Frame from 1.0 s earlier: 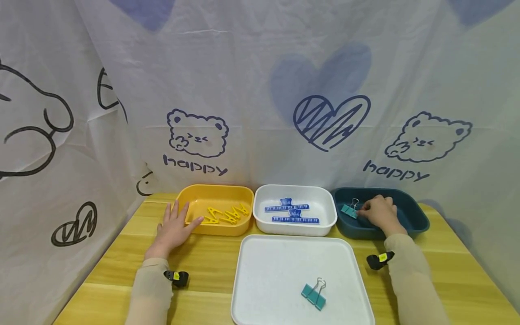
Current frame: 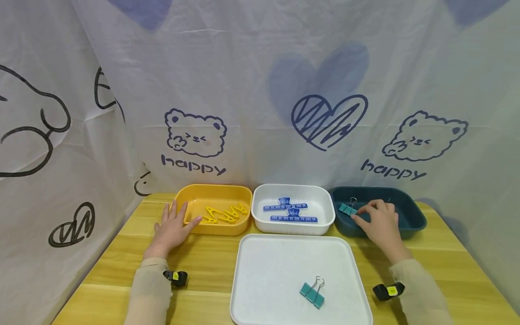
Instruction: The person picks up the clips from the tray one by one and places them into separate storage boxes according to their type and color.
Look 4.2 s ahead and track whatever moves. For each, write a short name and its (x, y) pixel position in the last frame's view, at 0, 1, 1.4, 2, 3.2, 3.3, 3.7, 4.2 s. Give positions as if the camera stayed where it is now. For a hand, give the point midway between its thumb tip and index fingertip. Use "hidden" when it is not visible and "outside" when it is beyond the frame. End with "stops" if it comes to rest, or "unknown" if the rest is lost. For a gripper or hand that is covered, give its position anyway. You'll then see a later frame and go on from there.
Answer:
teal binder clip: (312, 294) (312, 294) (312, 294) (312, 294) (317, 284) stops
right hand: (350, 213) (335, 238) (327, 254) (317, 280) stops

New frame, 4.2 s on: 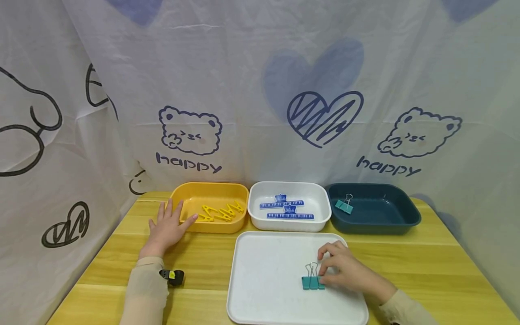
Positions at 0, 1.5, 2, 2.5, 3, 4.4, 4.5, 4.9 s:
teal binder clip: (313, 282) (315, 268) (329, 249) (345, 235) (357, 226) (369, 205) stops
right hand: (314, 274) (318, 266) (331, 250) (346, 238) (357, 230) (369, 210) (368, 210) (365, 210)

